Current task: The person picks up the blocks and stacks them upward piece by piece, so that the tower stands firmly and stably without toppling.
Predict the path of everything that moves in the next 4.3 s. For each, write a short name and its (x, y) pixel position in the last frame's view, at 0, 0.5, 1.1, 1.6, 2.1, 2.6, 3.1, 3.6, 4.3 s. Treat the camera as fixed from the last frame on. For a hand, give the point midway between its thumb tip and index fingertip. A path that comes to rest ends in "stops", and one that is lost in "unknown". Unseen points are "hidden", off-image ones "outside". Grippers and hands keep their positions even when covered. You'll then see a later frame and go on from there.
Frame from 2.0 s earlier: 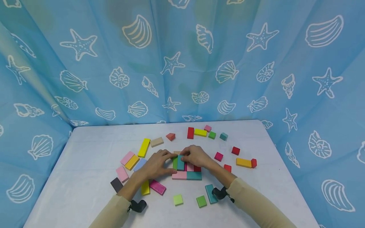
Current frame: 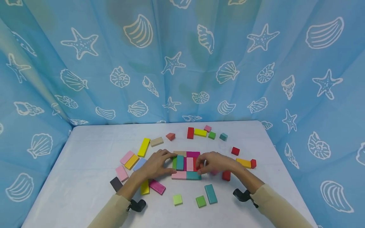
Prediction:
teal rectangular block: (211, 194) (211, 194) (208, 198) (201, 190) (194, 163) stops
right hand: (200, 169) (211, 188) (208, 192) (201, 180) (195, 156) stops

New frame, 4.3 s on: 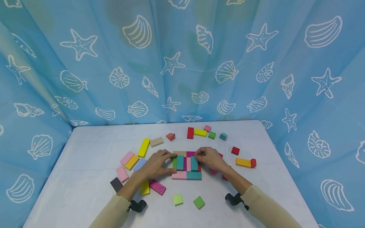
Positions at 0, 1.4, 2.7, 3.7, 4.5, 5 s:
long yellow block: (144, 148) (144, 148) (142, 141) (186, 159) stops
left hand: (180, 161) (178, 159) (144, 143) (184, 157) stops
right hand: (197, 155) (201, 163) stops

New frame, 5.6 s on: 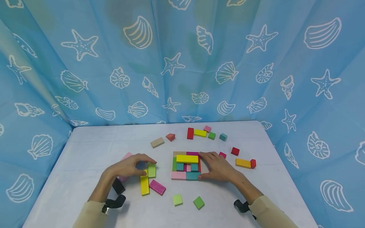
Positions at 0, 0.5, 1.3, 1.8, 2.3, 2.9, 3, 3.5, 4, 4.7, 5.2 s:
long yellow block: (144, 182) (144, 183) (151, 188) (178, 167) (186, 167) stops
left hand: (157, 166) (150, 174) (154, 182) (177, 166) (185, 165) (187, 165) (188, 164) (191, 160) stops

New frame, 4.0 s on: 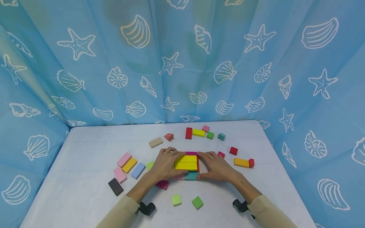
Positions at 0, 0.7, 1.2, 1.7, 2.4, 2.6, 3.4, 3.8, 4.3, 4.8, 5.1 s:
magenta rectangular block: (162, 184) (162, 184) (162, 184) (162, 184) (162, 184) (162, 184) (162, 184) (162, 184) (161, 183) (161, 180) (162, 172)

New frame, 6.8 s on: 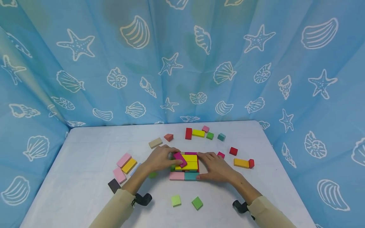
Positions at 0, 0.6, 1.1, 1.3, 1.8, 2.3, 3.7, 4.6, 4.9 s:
short yellow block: (198, 133) (198, 133) (198, 133) (198, 133) (198, 133) (198, 133) (197, 133) (190, 153) (191, 158)
left hand: (185, 156) (187, 154) (187, 154) (187, 154) (180, 152) (179, 162) unknown
right hand: (199, 164) (199, 164) (200, 164) (199, 164) (200, 164) (199, 164) (200, 132) (193, 146) (193, 151)

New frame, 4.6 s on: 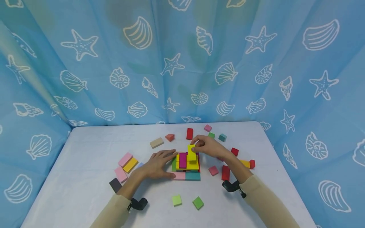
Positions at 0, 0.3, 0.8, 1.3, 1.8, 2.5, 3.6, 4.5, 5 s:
short yellow block: (192, 153) (192, 158) (192, 159) (191, 160) stops
red rectangular block: (190, 134) (190, 134) (190, 134) (190, 134) (190, 134) (189, 135) (190, 155) stops
right hand: (194, 146) (194, 151) (194, 153) (194, 154) (195, 148) (194, 134) (195, 155) (233, 154) (243, 163)

